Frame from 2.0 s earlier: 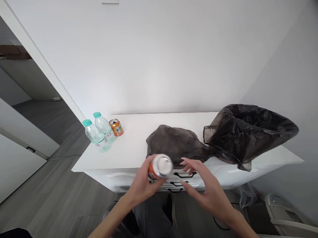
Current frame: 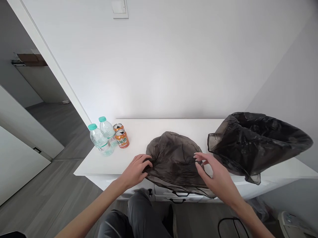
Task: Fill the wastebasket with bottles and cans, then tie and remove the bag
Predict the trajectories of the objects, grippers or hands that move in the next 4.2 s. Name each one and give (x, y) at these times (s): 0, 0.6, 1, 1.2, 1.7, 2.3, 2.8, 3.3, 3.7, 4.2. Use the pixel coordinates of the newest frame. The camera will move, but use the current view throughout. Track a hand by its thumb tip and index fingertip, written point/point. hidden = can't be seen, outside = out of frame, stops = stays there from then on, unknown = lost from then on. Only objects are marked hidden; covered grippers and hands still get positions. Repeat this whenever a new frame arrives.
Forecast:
translucent black plastic bag: (175, 162) (178, 187) (181, 190) (183, 186) (171, 173) (167, 159) (165, 160) (166, 160) (163, 161) (168, 160)
left hand: (144, 172)/(153, 169) (163, 177)/(166, 172) (172, 146)/(168, 147) (179, 152)/(175, 149) (158, 143)/(153, 142) (143, 145)/(138, 142) (147, 156)/(148, 146) (147, 160)/(148, 151) (138, 180)/(140, 169) (138, 167)/(140, 154)
right hand: (197, 168)/(193, 159) (206, 205)/(182, 182) (222, 230)/(188, 209) (227, 226)/(200, 197) (196, 181)/(191, 160) (187, 129)/(189, 119) (166, 155)/(168, 146) (177, 190)/(162, 171) (192, 164)/(183, 160) (146, 172)/(135, 160)

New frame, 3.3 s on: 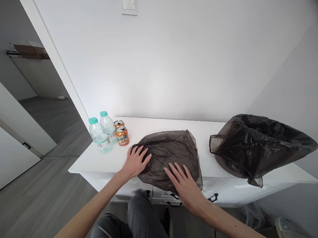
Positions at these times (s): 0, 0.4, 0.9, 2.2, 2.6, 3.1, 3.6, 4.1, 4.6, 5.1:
translucent black plastic bag: (168, 159) (166, 160) (172, 159) (178, 167) (176, 165) (175, 166) (171, 159) (169, 159) (165, 161) (176, 148)
left hand: (149, 158)/(150, 149) (139, 178)/(142, 167) (141, 164)/(143, 151) (163, 175)/(171, 163) (159, 184)/(166, 168) (159, 175)/(159, 175) (173, 165)/(176, 155) (168, 166)/(171, 155) (143, 154)/(148, 150) (140, 152)/(143, 151)
right hand: (179, 191)/(165, 169) (198, 163)/(188, 158) (150, 169)/(139, 156) (172, 155)/(167, 153) (185, 158)/(194, 144) (181, 185)/(172, 169) (176, 157)/(175, 153) (174, 157)/(172, 149) (166, 178)/(165, 162) (172, 161)/(175, 151)

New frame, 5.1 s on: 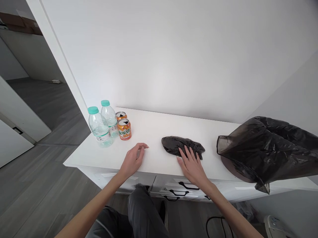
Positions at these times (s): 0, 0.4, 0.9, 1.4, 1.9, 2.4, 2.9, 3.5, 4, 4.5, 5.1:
translucent black plastic bag: (183, 146) (192, 139) (192, 143) (196, 135) (207, 131) (208, 134) (215, 135) stops
translucent black plastic bag: (268, 149) (268, 149) (268, 149) (268, 149) (268, 149) (268, 149) (268, 149) (262, 144) (226, 134) (184, 127) (189, 125)
mauve plastic wastebasket: (262, 155) (262, 155) (262, 155) (262, 155) (262, 155) (262, 155) (262, 155) (259, 151) (227, 141) (185, 134) (182, 132)
left hand: (145, 148)/(148, 147) (146, 147)/(148, 148) (146, 150)/(149, 151) (146, 152)/(149, 152) (147, 151)/(149, 152) (147, 151)/(148, 153) (147, 152)/(148, 153) (146, 153)/(148, 154) (145, 153)/(148, 154) (145, 154)/(147, 154) (103, 137)/(93, 121)
right hand: (178, 159)/(180, 148) (190, 148)/(189, 141) (190, 165)/(189, 152) (187, 144)/(189, 139) (202, 130)/(203, 124) (197, 134)/(200, 130) (293, 156)/(292, 135) (289, 153)/(289, 148) (253, 139)/(253, 141) (207, 136)/(207, 123) (211, 152)/(210, 150)

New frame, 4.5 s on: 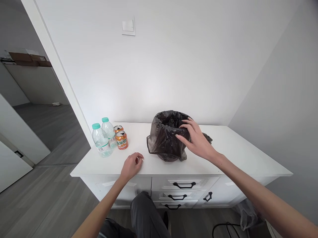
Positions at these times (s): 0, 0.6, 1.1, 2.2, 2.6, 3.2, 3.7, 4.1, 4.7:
clear plastic bottle with teal cap: (101, 140) (101, 140) (101, 145) (172, 118) (168, 123) (164, 126) (164, 126) (164, 126) hidden
clear plastic bottle with teal cap: (109, 132) (109, 132) (109, 132) (109, 132) (109, 132) (109, 132) (112, 135) (113, 103) (189, 119)
left hand: (140, 159)/(143, 160) (107, 145)/(100, 134) (102, 134)/(101, 129) (184, 112)/(180, 108) (175, 123)/(174, 119) (119, 114)/(114, 108) (113, 123)/(109, 118) (108, 94)/(104, 86) (190, 114)/(189, 109)
right hand: (179, 137)/(180, 128) (196, 153)/(196, 151) (197, 156)/(196, 154) stops

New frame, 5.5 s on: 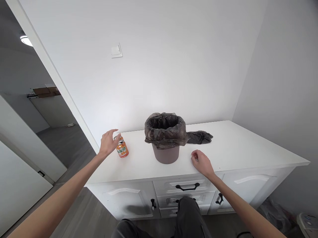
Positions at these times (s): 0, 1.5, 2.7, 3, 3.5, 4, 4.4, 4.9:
orange soda can: (119, 139) (119, 139) (120, 143) (119, 125) (160, 120) (158, 128) (158, 128) hidden
orange soda can: (122, 149) (122, 124) (168, 131) (168, 131) (168, 131) (168, 131) (168, 131) hidden
translucent black plastic bag: (165, 130) (165, 130) (165, 130) (165, 130) (165, 130) (165, 130) (162, 125) (163, 114)
left hand: (120, 134)/(118, 131) (126, 127)/(116, 112) (125, 137)/(121, 134) (120, 121)/(116, 119) (155, 107)/(154, 106) (142, 123)/(145, 132) (144, 115)/(142, 115) (139, 96)/(135, 93)
right hand: (194, 157)/(193, 156) (193, 158)/(192, 157) (190, 156)/(190, 156) (190, 156)/(190, 156) (191, 155)/(190, 155) (188, 140)/(186, 144) (181, 114)/(185, 111) (184, 93)/(188, 90)

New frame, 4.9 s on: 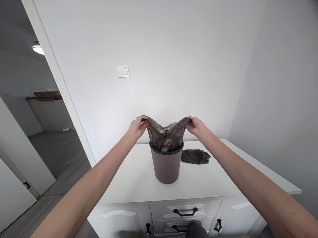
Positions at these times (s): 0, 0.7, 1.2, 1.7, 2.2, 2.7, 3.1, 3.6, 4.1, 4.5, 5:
translucent black plastic bag: (166, 136) (165, 128) (134, 112) (116, 173) (121, 188) (127, 193) (129, 192) (137, 200) (142, 202) (136, 195) (132, 197)
left hand: (146, 119)/(143, 117) (141, 102)/(136, 101) (84, 81)/(74, 81) (72, 148)/(73, 144) (73, 165)/(78, 161) (83, 167)/(88, 163) (99, 157)/(97, 162) (118, 187)/(126, 189) (131, 183)/(136, 182) (122, 169)/(129, 172) (125, 176)/(135, 169)
right hand: (187, 118)/(191, 116) (189, 102)/(193, 100) (172, 74)/(178, 74) (158, 143)/(158, 134) (177, 164)/(176, 172) (177, 160)/(182, 178) (167, 159)/(172, 171) (147, 184)/(154, 191) (146, 187)/(152, 194) (138, 182)/(142, 173) (133, 174)/(133, 180)

